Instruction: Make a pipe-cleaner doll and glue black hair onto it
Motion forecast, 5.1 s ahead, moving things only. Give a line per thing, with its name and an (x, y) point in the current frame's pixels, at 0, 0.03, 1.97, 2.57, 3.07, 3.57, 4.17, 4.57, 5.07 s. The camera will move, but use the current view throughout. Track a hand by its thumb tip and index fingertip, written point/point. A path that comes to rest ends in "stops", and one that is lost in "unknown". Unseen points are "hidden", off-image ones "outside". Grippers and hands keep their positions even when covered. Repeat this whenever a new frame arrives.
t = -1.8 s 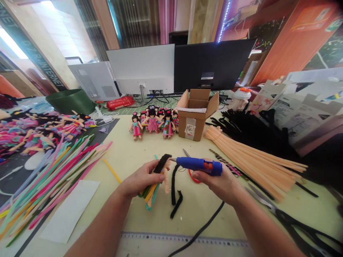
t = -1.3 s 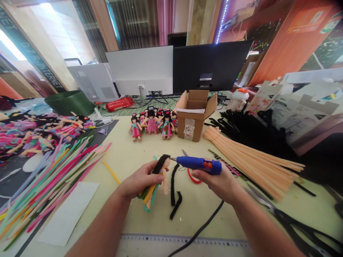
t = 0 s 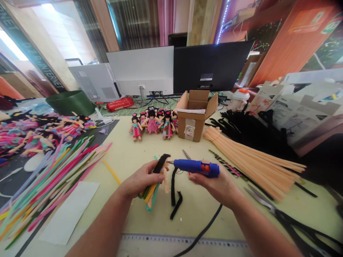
pipe-cleaner doll with green and yellow striped skirt: (155, 181) (155, 181) (153, 168) (147, 170) (155, 177) (162, 181) (159, 177) (165, 177) (167, 179)
blue hot glue gun: (197, 168) (197, 168) hidden (217, 164) stops
short black pipe cleaner: (177, 205) (177, 205) (177, 205) (181, 206) (181, 175) (175, 165) stops
left hand: (165, 177)/(168, 168) (165, 177)/(168, 168) (156, 165)/(159, 159) (150, 169)/(156, 158) (159, 176)/(164, 163) (164, 183)/(172, 164) (163, 177)/(169, 160) (172, 177)/(171, 158) (175, 179)/(174, 159)

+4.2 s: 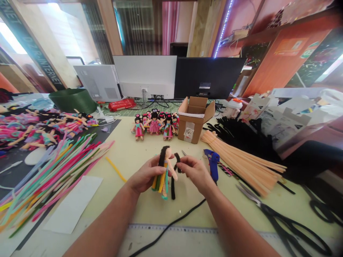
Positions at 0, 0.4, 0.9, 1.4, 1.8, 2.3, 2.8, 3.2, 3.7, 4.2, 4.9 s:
pipe-cleaner doll with green and yellow striped skirt: (163, 171) (168, 172) (170, 173) (171, 173) (171, 174) (171, 175) (170, 175) (171, 176) (171, 176) (171, 178) (170, 180)
left hand: (167, 170)/(172, 157) (175, 171)/(174, 155) (177, 173)/(176, 156) (177, 175)/(177, 157) (177, 178)/(178, 157) (179, 173)/(177, 158) (177, 172)/(176, 160) (177, 174)/(178, 160) (177, 175)/(178, 162) (179, 179)/(180, 163) (177, 172)/(178, 163)
right hand: (177, 163)/(179, 166) (178, 162)/(178, 159) (179, 164)/(179, 153) (179, 165)/(177, 155) (179, 164)/(177, 155) (177, 165)/(177, 156) (177, 166)/(177, 157) stops

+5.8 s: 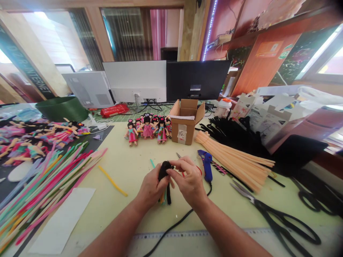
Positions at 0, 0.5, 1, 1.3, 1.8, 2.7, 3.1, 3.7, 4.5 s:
left hand: (168, 173)/(169, 170) (167, 173)/(169, 168) (167, 174)/(169, 167) (166, 174)/(168, 166) (166, 171)/(167, 166) (168, 174)/(169, 166) (167, 170)/(168, 164) (165, 171)/(166, 162) (160, 163)/(163, 162)
right hand: (170, 169)/(168, 163) (170, 170)/(169, 161) (169, 170)/(169, 164) (169, 170)/(169, 166) (170, 169)/(170, 159) (169, 169)/(169, 165) (171, 164)/(172, 154) (169, 165)/(170, 165) (166, 172)/(168, 171)

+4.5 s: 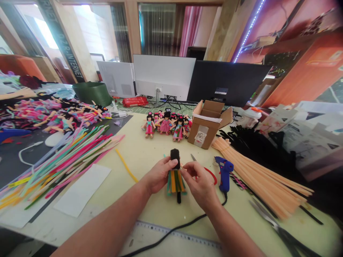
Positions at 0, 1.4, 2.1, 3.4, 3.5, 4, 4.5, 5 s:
pipe-cleaner doll with green and yellow striped skirt: (175, 173) (173, 168) (183, 183) (182, 182) (182, 183) (183, 183) (174, 165) (176, 164)
left hand: (178, 160)/(180, 160) (179, 165)/(179, 158) (190, 186)/(192, 177) (193, 179)/(193, 175) (193, 179)/(193, 177) (193, 180)/(193, 175) (173, 158)/(178, 154) (174, 158)/(179, 156)
right hand: (182, 170)/(183, 170) (187, 168)/(187, 169) (189, 169)/(189, 159) (188, 171)/(188, 158) (187, 171)/(188, 158) (188, 170)/(189, 159) (177, 176)/(182, 170) (178, 175)/(179, 169)

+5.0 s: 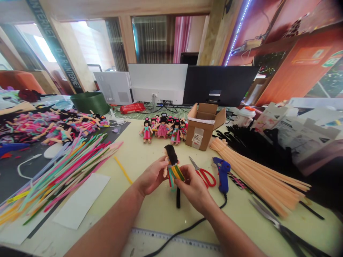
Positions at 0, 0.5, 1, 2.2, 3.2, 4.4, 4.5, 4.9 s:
pipe-cleaner doll with green and yellow striped skirt: (174, 168) (174, 168) (173, 170) (172, 170) (164, 167) (161, 161) stops
left hand: (170, 162)/(176, 159) (172, 162)/(176, 161) (173, 164)/(176, 158) (171, 163)/(176, 158) (161, 157)/(169, 153) (163, 157)/(164, 153) stops
right hand: (176, 179)/(177, 173) (174, 179)/(177, 174) (174, 182)/(175, 174) (173, 183)/(173, 173) (181, 173)/(179, 168) (176, 173)/(176, 172) (177, 173)/(176, 172) (185, 174)/(184, 171)

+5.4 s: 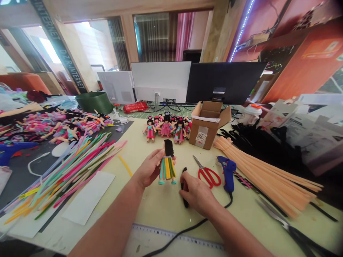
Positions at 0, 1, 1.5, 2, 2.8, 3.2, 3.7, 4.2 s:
pipe-cleaner doll with green and yellow striped skirt: (168, 162) (182, 187) (181, 190) stops
long black pipe cleaner: (185, 187) (198, 162) (187, 168) (189, 172) (195, 168) (197, 167) (189, 166) (187, 167)
left hand: (165, 151)/(169, 153) (184, 180)/(180, 164) (176, 165)/(178, 166) (181, 174)/(180, 175) (185, 166)/(183, 169) (184, 164)/(185, 166) (179, 166)/(181, 167) (178, 169)/(181, 167)
right hand: (187, 191)/(182, 186) (195, 168)/(191, 165) (188, 172)/(186, 177) (190, 175)/(187, 177) (190, 167)/(188, 170) (191, 167)/(189, 167) (187, 167)/(186, 167) (187, 169)/(184, 167)

